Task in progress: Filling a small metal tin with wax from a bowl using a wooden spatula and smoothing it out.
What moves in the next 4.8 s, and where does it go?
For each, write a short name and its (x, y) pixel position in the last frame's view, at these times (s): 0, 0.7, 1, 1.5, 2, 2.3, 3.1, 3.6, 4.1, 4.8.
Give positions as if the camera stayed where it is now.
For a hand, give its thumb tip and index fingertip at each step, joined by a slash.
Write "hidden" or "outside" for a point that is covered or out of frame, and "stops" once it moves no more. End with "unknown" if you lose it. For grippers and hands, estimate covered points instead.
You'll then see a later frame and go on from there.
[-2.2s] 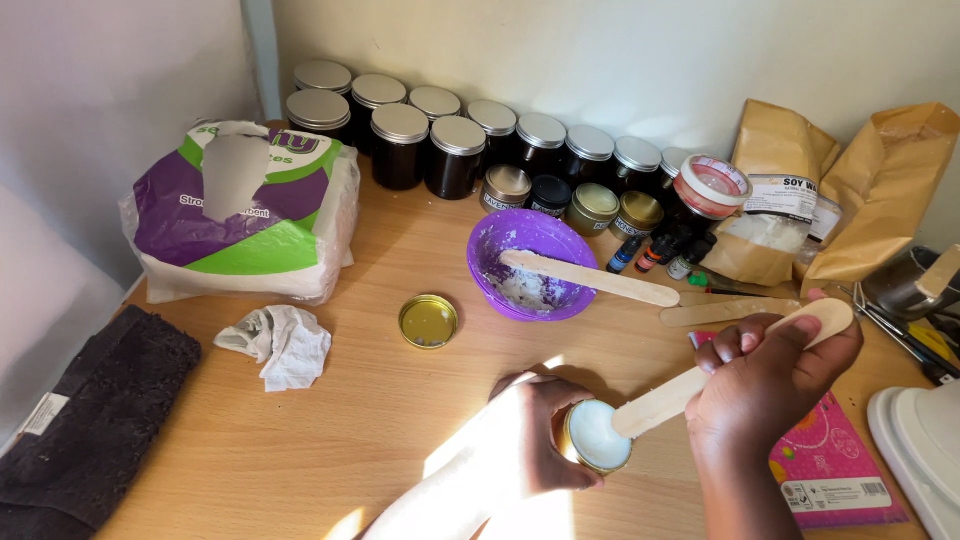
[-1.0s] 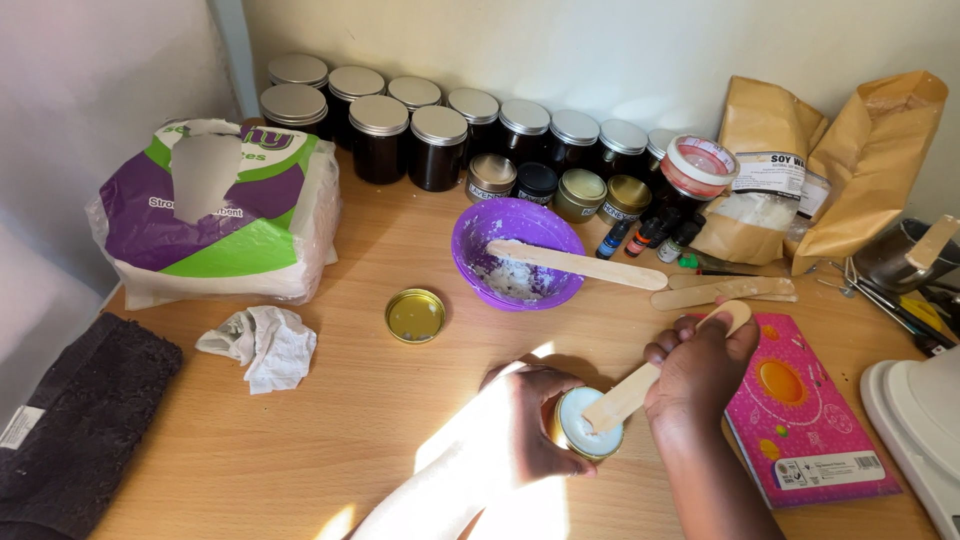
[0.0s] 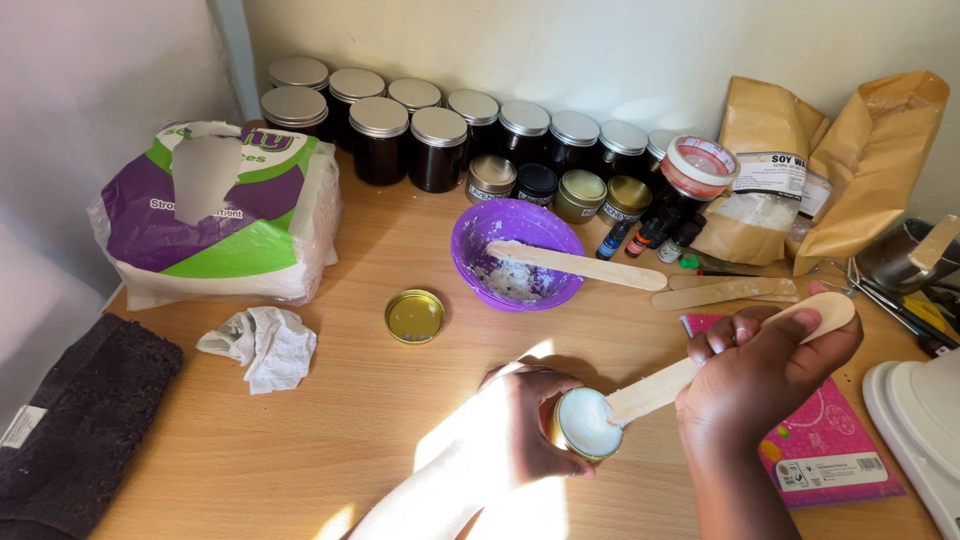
wooden spatula: (729, 359) (695, 364) (683, 369) (654, 380) (736, 365) (743, 364) (709, 353) (667, 355) (734, 362) (697, 348)
left hand: (594, 479)/(590, 402) (590, 478)/(588, 392) (592, 480)/(589, 394) (590, 477)/(593, 392) (596, 482)/(580, 403) (586, 472)/(590, 401) (585, 482)/(593, 397) (573, 473)/(587, 358) (587, 475)/(579, 392) (583, 477)/(591, 391)
right hand: (812, 321)/(800, 300) (764, 321)/(753, 307) (749, 327)/(738, 334) (706, 339)/(708, 340) (838, 326)/(803, 312) (855, 330)/(808, 325) (795, 318)/(760, 309) (724, 304)/(710, 305) (839, 335)/(790, 323) (784, 314)/(750, 309)

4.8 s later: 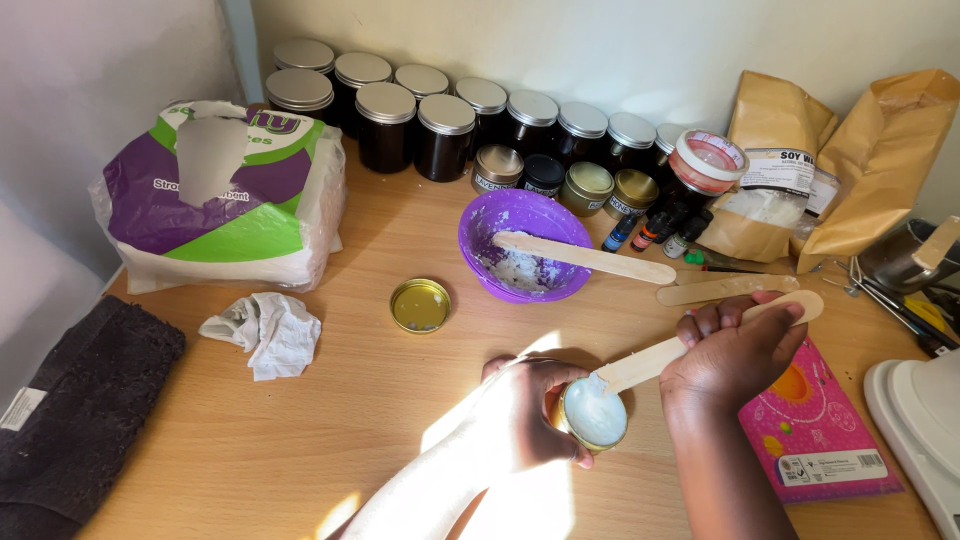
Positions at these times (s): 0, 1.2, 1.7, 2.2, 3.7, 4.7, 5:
wooden spatula: (706, 342) (737, 351) (744, 354) (714, 345) (741, 356) (667, 340) (684, 349)
left hand: (591, 470)/(599, 384) (618, 473)/(592, 369) (603, 457)/(594, 402) (594, 464)/(597, 401) (593, 465)/(588, 393) (579, 480)/(611, 395) (589, 476)/(587, 380)
right hand: (796, 310)/(761, 304) (842, 319)/(795, 316) (843, 330)/(798, 321) (806, 311)/(765, 305) (844, 334)/(799, 326) (739, 288)/(708, 295) (766, 305)/(737, 306)

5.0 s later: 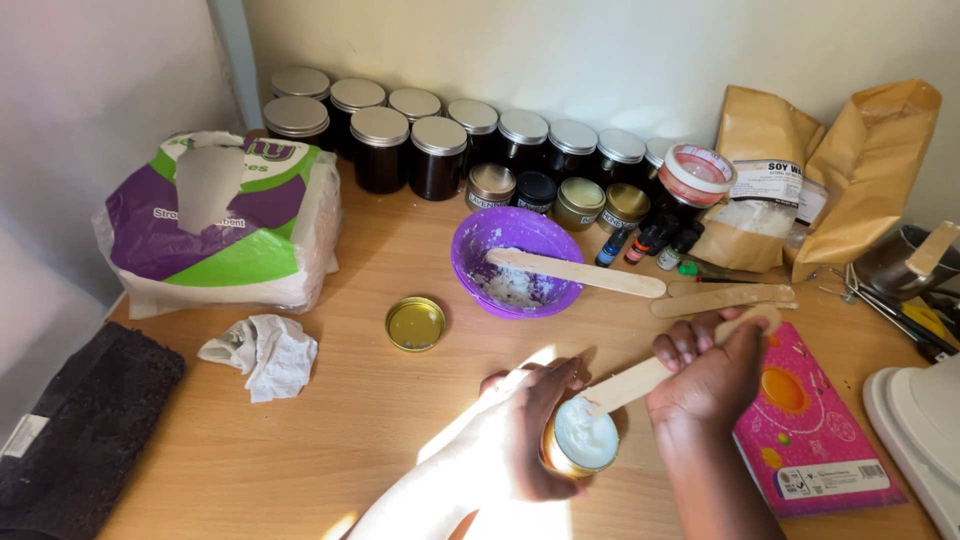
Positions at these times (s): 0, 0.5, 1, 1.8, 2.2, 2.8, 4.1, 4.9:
small gold metal tin of wax: (582, 436) (584, 432) (583, 430) (585, 426) (582, 425) (584, 427) (509, 233) (524, 233)
wooden spatula: (679, 359) (730, 371) (689, 354) (731, 367) (722, 363) (672, 353) (619, 277) (630, 291)
left hand: (585, 488)/(582, 391) (588, 484)/(574, 401) (583, 484)/(594, 405) (589, 460)/(592, 389) (587, 470)/(583, 409) (584, 478)/(599, 405) (472, 251)/(521, 199) (474, 253)/(537, 205)
right hand: (759, 314)/(730, 316) (832, 342)/(785, 339) (776, 318)/(735, 316) (831, 336)/(784, 334) (825, 338)/(767, 329) (751, 310)/(716, 311) (674, 291)/(669, 297) (679, 300)/(667, 313)

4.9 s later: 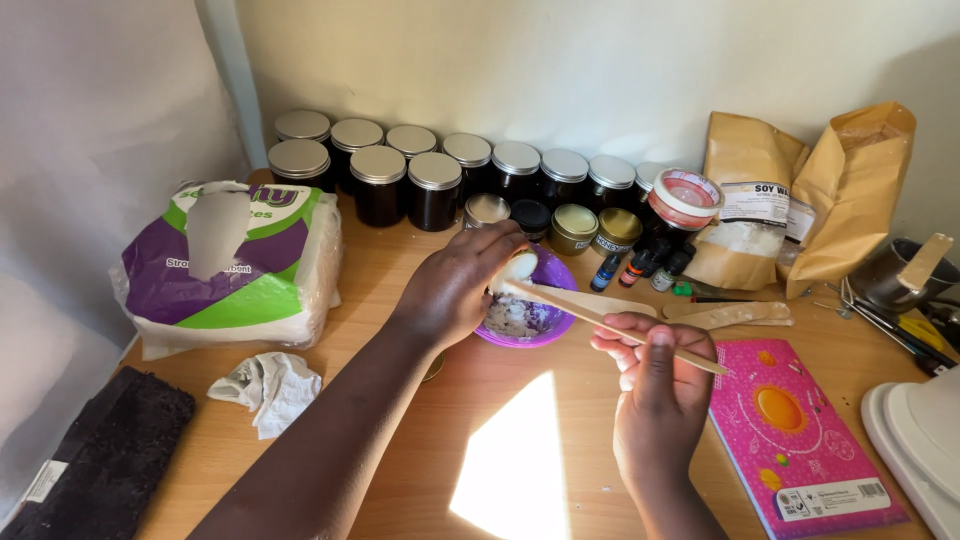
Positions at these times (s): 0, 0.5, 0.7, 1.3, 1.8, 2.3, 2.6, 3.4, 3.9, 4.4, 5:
small gold metal tin of wax: (514, 270) (513, 267) (520, 275) (523, 261) (500, 246) (528, 452) stops
wooden spatula: (615, 326) (624, 327) (627, 323) (592, 346) (608, 326) (562, 333) (552, 343) stops
crumpled white tissue: (283, 391) (283, 391) (283, 391) (283, 391) (283, 391) (283, 391) (283, 391) (286, 378) (311, 363) (462, 405) (623, 369)
left hand: (469, 288)/(526, 241) (479, 286)/(526, 234) (479, 289)/(535, 245) (480, 275)/(535, 234) (467, 264)/(500, 207) (516, 474)/(522, 444) (538, 393)/(534, 348) (283, 392)/(275, 392) (290, 353)/(300, 347) (433, 400)/(441, 376) (477, 451)/(484, 427)
right hand: (662, 334)/(652, 345) (667, 331)/(661, 338) (672, 339)/(663, 341) (612, 364)/(617, 368) (643, 335)/(641, 343) (586, 347)/(596, 319) (565, 369)/(578, 334) (668, 327)/(660, 326) (691, 357)/(727, 340) (475, 433)/(495, 365) (638, 389)/(633, 352)

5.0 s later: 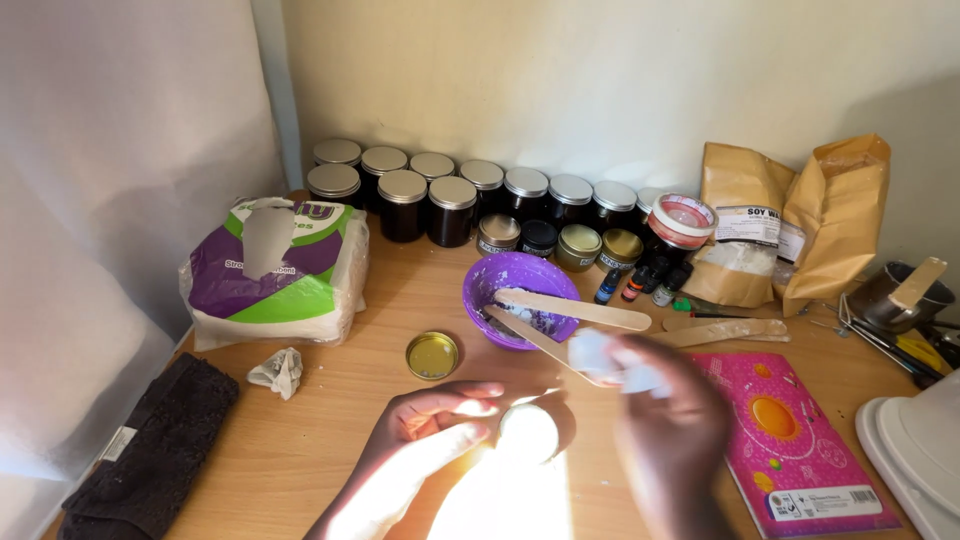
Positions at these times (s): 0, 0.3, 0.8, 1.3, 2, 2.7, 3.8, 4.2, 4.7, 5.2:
small gold metal tin of wax: (526, 435) (527, 440) (487, 401) (435, 363) (421, 362) (434, 367) (414, 355) (347, 338) (355, 339) (362, 340)
crumpled white tissue: (615, 363) (695, 411) (631, 374) (608, 428) (579, 427) hidden hidden (371, 469) (544, 443) (606, 427)
left hand: (484, 433)/(491, 412) (544, 502)/(508, 380) (503, 439)/(474, 356) (457, 386)/(399, 326) (442, 382)/(378, 329) (451, 392)/(401, 332) (436, 380)/(378, 326) (377, 357)/(306, 317) (388, 362)/(316, 315) (393, 361)/(321, 317)
right hand: (629, 382)/(623, 346) (698, 414)/(686, 391) (644, 381)/(628, 354) (629, 461)/(600, 425) (582, 424)/(571, 394) (547, 495)/(511, 460) (528, 530)/(498, 502) (508, 487)/(480, 469) (543, 436)/(526, 417) (623, 467)/(611, 414)

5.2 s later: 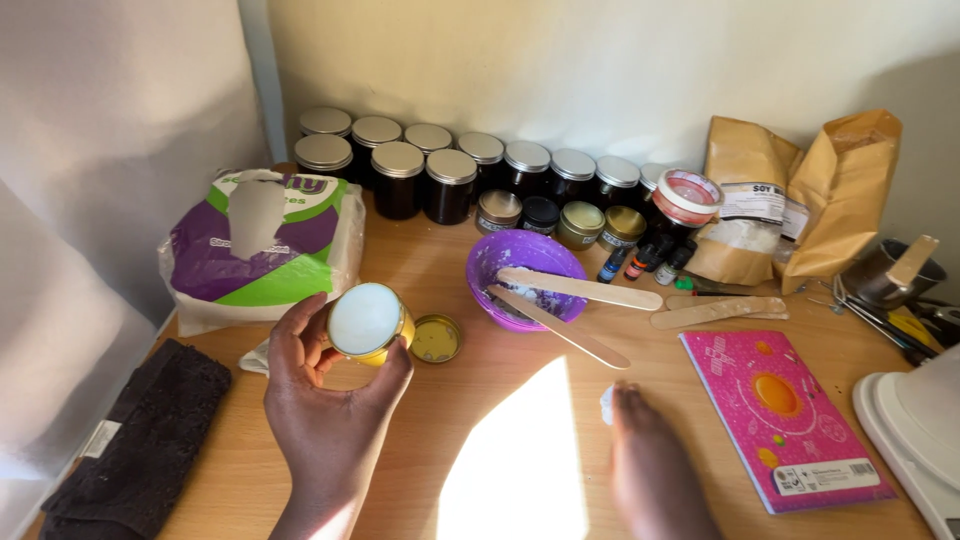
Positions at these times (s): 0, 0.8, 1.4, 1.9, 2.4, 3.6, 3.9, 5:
small gold metal tin of wax: (370, 322) (375, 322) (389, 331) (385, 324) (368, 323) (541, 431) stops
wooden spatula: (558, 327) (558, 327) (558, 327) (558, 327) (558, 327) (619, 315) (586, 323) (462, 297)
wax-coated wooden spatula: (579, 288) (579, 288) (579, 288) (579, 288) (579, 288) (579, 288) (579, 288) (562, 308)
crumpled white tissue: (609, 405) (658, 425) (699, 443) hidden hidden (310, 427) stops
left hand: (401, 344)/(321, 298) (406, 346)/(327, 297) (421, 354)/(345, 298) (416, 352)/(332, 297) (406, 355)/(317, 303) (564, 471)/(533, 383) (541, 355)/(522, 294) (441, 287)/(456, 269)
right hand: (623, 443)/(612, 391) (483, 450)/(473, 427) (711, 462)/(687, 435) (484, 475)/(479, 474) (419, 486)/(394, 489) (676, 331)/(660, 328) (611, 346)/(617, 319) (575, 343)/(568, 308)

